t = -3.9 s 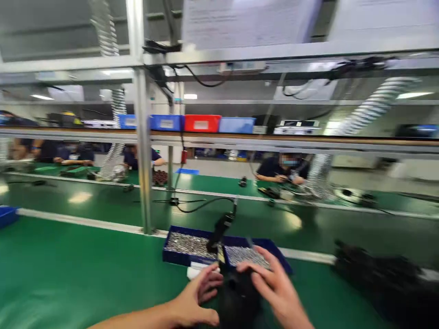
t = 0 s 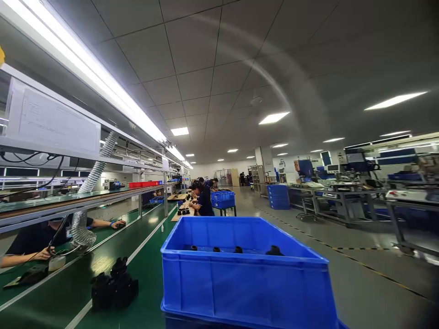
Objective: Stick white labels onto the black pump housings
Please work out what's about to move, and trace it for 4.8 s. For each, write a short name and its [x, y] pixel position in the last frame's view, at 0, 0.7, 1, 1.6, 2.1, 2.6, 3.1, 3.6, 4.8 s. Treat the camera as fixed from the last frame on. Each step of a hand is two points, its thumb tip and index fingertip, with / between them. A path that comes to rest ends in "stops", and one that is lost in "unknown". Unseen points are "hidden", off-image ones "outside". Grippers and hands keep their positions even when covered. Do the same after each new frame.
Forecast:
black pump housing: hidden [218, 214] [220, 242] hidden hidden hidden hidden hidden hidden
black pump housing: hidden [177, 217] [200, 236] hidden hidden hidden hidden hidden hidden
black pump housing: hidden [242, 223] [240, 248] hidden hidden hidden hidden hidden hidden

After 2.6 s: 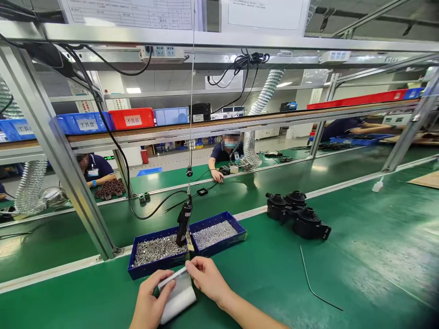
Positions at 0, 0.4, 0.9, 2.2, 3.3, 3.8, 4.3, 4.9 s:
black pump housing: [309, 224] [309, 224] [309, 224] [309, 224] [309, 224] [314, 226] [299, 227] [234, 312]
white label roll: [177, 294] [176, 299] [177, 307] [219, 304] hidden hidden hidden hidden
left hand: [174, 280]/[175, 276] [171, 277]/[171, 283] [174, 280]/[174, 280] [205, 301]/[212, 298] unknown
right hand: [185, 263]/[189, 270] [185, 272]/[188, 278] [184, 277]/[181, 255] [236, 221]/[247, 208] [222, 278]/[242, 223] [303, 195]/[321, 190] [300, 218]/[326, 203] [266, 283]/[292, 253]

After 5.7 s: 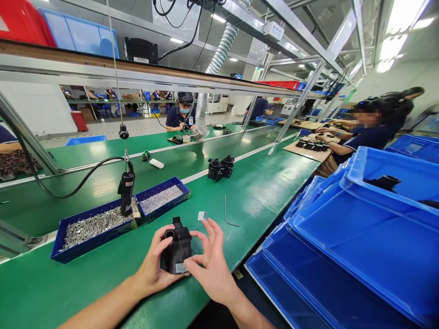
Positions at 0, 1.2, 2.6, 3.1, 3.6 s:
black pump housing: [176, 249] [177, 249] hidden hidden [108, 251]
black pump housing: [215, 170] [215, 170] [216, 169] [193, 248] [180, 252]
small white label: [201, 216] [203, 216] hidden [199, 202] [190, 266]
small white label: [206, 215] [208, 215] hidden [207, 195] [199, 226]
right hand: [189, 261]/[205, 222] [189, 259]/[205, 222] [214, 165]/[225, 151] [197, 235]/[205, 200] [194, 258]/[202, 231]

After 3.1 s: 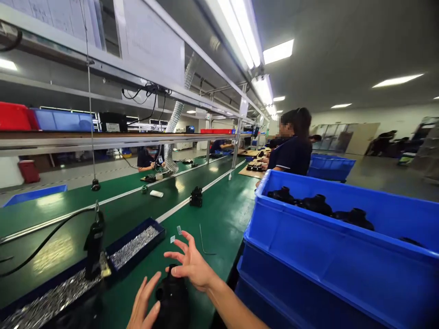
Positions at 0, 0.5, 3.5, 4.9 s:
black pump housing: [172, 296] [158, 306] [113, 293] [113, 293]
black pump housing: [196, 196] [196, 196] [165, 273] [159, 302]
small white label: [172, 239] [170, 319] hidden hidden
small white label: [179, 230] [175, 266] [177, 218] outside
left hand: [148, 302]/[156, 277] [165, 326]/[152, 290] [148, 299]/[158, 284] [158, 307]/[151, 277]
right hand: [173, 276]/[179, 236] [173, 305]/[179, 271] [174, 246]/[181, 220] [165, 319]/[174, 325]

